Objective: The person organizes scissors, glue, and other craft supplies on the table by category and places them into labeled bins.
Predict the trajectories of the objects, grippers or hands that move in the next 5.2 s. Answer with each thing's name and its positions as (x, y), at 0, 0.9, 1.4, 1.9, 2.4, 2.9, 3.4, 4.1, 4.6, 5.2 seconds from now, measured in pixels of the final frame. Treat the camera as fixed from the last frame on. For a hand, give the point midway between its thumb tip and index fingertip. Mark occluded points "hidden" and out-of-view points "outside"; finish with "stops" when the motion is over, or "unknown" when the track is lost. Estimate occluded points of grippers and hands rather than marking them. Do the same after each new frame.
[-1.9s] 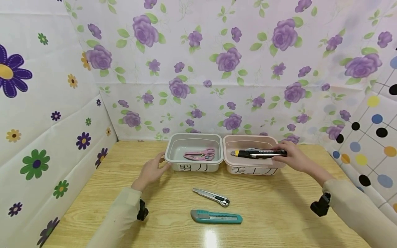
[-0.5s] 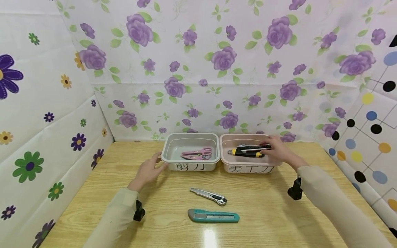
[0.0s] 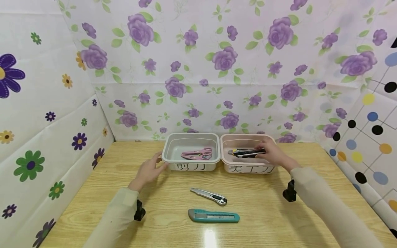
right hand: (251, 152) (249, 155) (247, 156) (248, 156) (246, 151) (243, 153) (236, 160) (221, 178) (215, 187) (212, 196)

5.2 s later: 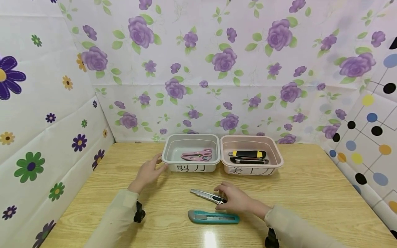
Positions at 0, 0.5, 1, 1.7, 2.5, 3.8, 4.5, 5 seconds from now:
silver utility knife with black slider: (209, 197) (209, 195) (209, 194) (216, 190) (233, 165) (252, 153) (249, 157) (248, 157)
right hand: (212, 197) (213, 196) (213, 192) (218, 186) (235, 163) (254, 150) (251, 154) (250, 154)

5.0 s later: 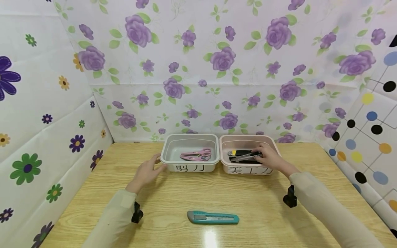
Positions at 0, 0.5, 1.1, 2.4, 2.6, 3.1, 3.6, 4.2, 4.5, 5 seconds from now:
silver utility knife with black slider: (247, 156) (247, 157) (252, 162) stops
right hand: (249, 154) (251, 154) (250, 152) (228, 178) (224, 185) (215, 204) (211, 213) (206, 215) stops

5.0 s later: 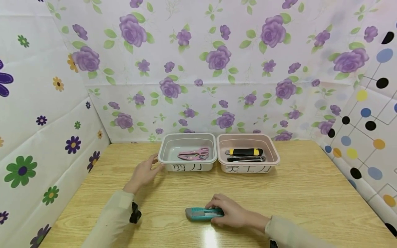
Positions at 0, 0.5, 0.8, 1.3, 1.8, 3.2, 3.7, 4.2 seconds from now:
teal utility knife: (211, 214) (216, 203) (221, 194) (232, 173) (241, 159) (244, 153) (243, 154) hidden
right hand: (205, 212) (212, 202) (217, 193) (226, 173) (237, 159) (242, 152) (239, 152) unknown

